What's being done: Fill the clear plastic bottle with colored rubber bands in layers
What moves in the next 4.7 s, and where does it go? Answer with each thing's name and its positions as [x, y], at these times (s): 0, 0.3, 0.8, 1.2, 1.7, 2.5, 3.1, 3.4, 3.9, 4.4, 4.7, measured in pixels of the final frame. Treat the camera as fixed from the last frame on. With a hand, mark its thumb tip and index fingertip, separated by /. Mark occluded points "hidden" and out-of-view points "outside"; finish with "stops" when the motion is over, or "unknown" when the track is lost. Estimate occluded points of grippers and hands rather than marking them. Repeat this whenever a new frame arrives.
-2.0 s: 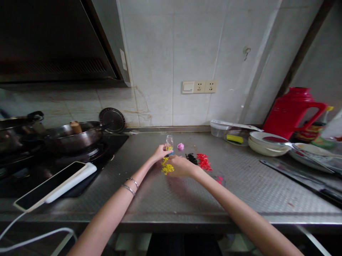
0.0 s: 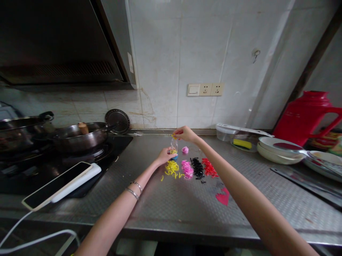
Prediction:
bunch of yellow rubber bands: hidden hidden hidden hidden hidden [175, 167] [173, 166] [174, 164] [176, 145] [174, 139] [174, 141]
right hand: [174, 137]/[173, 136] [174, 138]/[172, 138] [174, 140]/[173, 139] [175, 138]/[174, 137] [184, 170]/[179, 171] [178, 171]/[174, 170] [177, 168]/[174, 167] [177, 167]/[172, 166] [179, 148]/[175, 146] [177, 139]/[172, 138] [176, 139]/[172, 138]

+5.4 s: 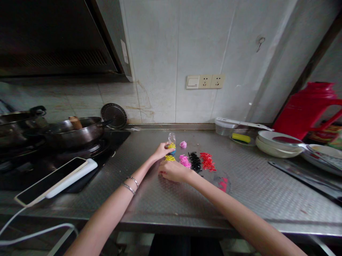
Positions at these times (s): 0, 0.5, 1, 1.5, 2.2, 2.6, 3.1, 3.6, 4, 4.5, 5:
bunch of yellow rubber bands: hidden hidden [171, 162] [170, 161] [171, 159] [172, 159] [173, 135] [172, 132] hidden hidden hidden
left hand: [175, 150]/[174, 146] [175, 150]/[174, 147] [174, 150]/[174, 146] [175, 150]/[174, 146] [173, 150]/[174, 146] [174, 150]/[174, 146] [174, 150]/[174, 146] [175, 150]/[174, 146] [174, 149]/[173, 146] [171, 153]/[169, 146] [169, 157]/[168, 159]
right hand: [163, 172]/[161, 174] [172, 166]/[170, 162] [173, 165]/[170, 163] [173, 162]/[170, 162] [175, 161]/[169, 160] [175, 160]/[170, 160] [177, 135]/[173, 135] [175, 133]/[170, 134] [172, 137]/[171, 131] [171, 143]/[173, 143] [171, 143]/[174, 143]

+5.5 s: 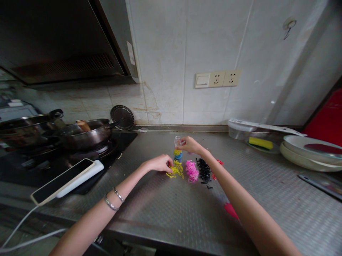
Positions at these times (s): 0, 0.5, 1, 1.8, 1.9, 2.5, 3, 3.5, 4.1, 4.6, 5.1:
bunch of yellow rubber bands: [173, 169] [171, 161] [175, 135] [178, 139] [178, 140] hidden hidden hidden hidden hidden hidden
left hand: [173, 173]/[173, 170] [171, 163]/[171, 162] [173, 136]/[174, 136] [177, 141]/[179, 140] [177, 142]/[179, 141] [177, 135]/[181, 136] [175, 154]/[180, 146] [180, 154]/[181, 152] stops
right hand: [177, 148]/[180, 146] [177, 148]/[180, 146] [177, 148]/[179, 146] [177, 148]/[178, 145] [177, 149]/[178, 146] [177, 148]/[179, 146] [178, 148]/[179, 146] [181, 147]/[181, 142] [183, 173]/[176, 169] [182, 167]/[178, 168] [180, 165]/[178, 167]

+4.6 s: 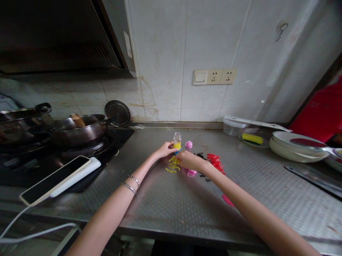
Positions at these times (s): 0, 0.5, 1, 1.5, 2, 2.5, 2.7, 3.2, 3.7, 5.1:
bunch of yellow rubber bands: [177, 162] [177, 160] [177, 154] [179, 131] [177, 133] hidden hidden hidden hidden hidden
left hand: [179, 151]/[180, 147] [179, 150]/[180, 147] [178, 150]/[180, 148] [179, 150]/[179, 147] [179, 150]/[179, 147] [179, 150]/[180, 147] [180, 150]/[180, 146] [172, 156]/[172, 156] [175, 163]/[178, 165] [169, 155]/[172, 156]
right hand: [182, 162]/[178, 163] [180, 160]/[178, 162] [180, 156]/[176, 158] [184, 132]/[178, 131] [179, 134]/[175, 133] [178, 135]/[177, 131] [177, 143]/[178, 141] stops

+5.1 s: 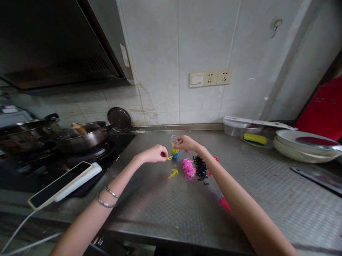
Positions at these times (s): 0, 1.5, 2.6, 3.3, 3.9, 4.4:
bunch of yellow rubber bands: [169, 158] [175, 137] hidden hidden hidden hidden
bunch of yellow rubber bands: [174, 172] [174, 172] [174, 172] [173, 173] [171, 171] [174, 137]
left hand: [165, 159]/[168, 160] [174, 135]/[176, 135] [178, 155]/[179, 151] stops
right hand: [175, 147]/[176, 145] [175, 148]/[176, 144] [182, 144]/[180, 142] [176, 177]/[169, 174] [174, 172]/[171, 174] [177, 135]/[173, 136]

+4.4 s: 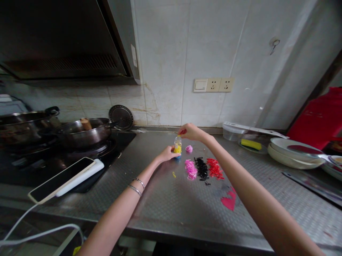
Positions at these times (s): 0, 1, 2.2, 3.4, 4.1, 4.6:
single yellow rubber band: [174, 174] [174, 174] [178, 138] hidden hidden hidden
right hand: [183, 136]/[178, 136] [179, 156]/[175, 157] [183, 138]/[177, 137] [195, 174]/[193, 171] [191, 168]/[189, 169] [190, 161]/[190, 164]

